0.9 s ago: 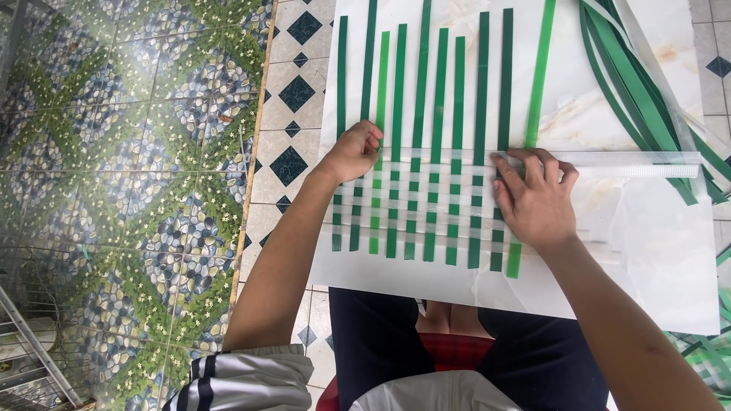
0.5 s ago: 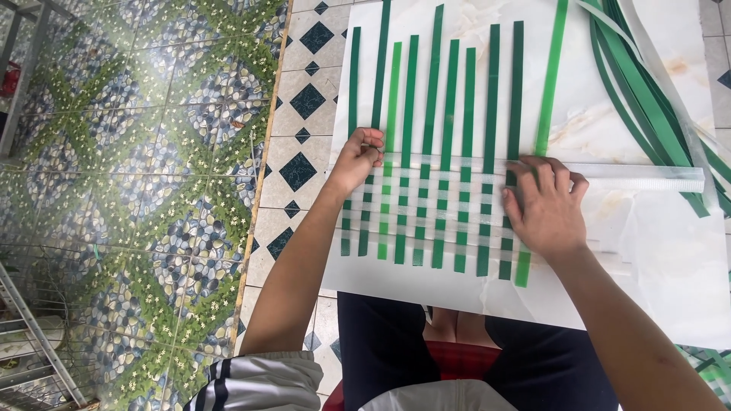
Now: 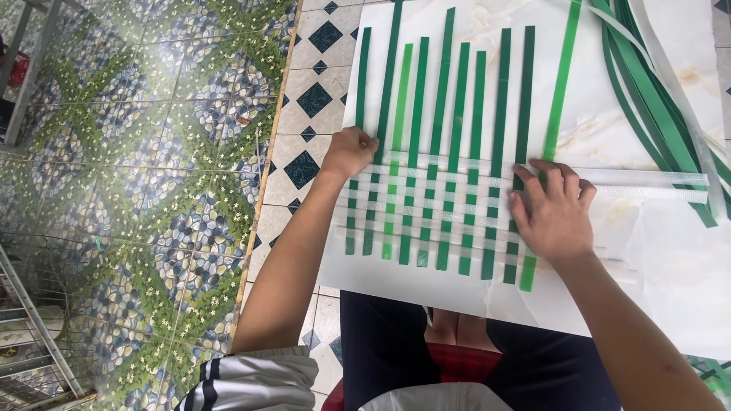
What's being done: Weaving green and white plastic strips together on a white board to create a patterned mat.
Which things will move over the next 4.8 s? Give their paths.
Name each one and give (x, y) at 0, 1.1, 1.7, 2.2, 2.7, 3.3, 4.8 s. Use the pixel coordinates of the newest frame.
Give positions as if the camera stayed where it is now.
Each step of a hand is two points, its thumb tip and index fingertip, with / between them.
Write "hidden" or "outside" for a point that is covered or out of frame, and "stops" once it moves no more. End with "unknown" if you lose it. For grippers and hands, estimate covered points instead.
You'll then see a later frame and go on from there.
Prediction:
translucent white plastic strip: (540, 169) (526, 168) (512, 169) (510, 171) (506, 172) stops
left hand: (373, 141)/(368, 141) (392, 161)/(375, 157) (395, 162)/(375, 153) (375, 163)/(360, 145) (382, 182)/(364, 156) (379, 182)/(358, 154) (346, 154)/(366, 146)

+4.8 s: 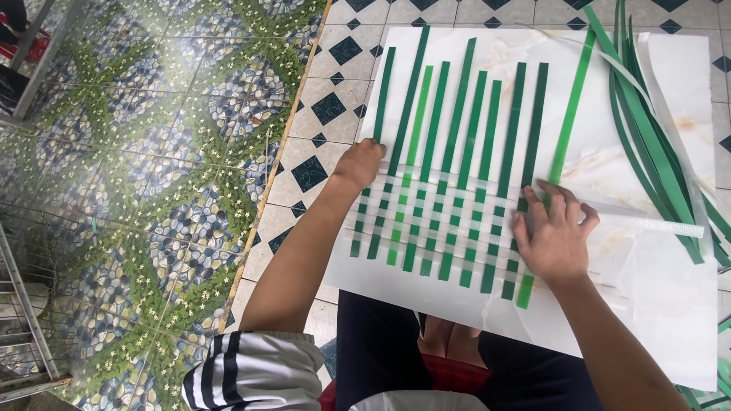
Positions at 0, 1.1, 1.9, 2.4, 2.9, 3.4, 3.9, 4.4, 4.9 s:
left hand: (360, 161)/(379, 156) (377, 166)/(380, 166) (390, 160)/(384, 164) (383, 168)/(379, 163) (380, 169)/(382, 163) (382, 168)/(380, 165) (383, 163)/(381, 162) (379, 160)/(377, 161) (365, 160)/(376, 159)

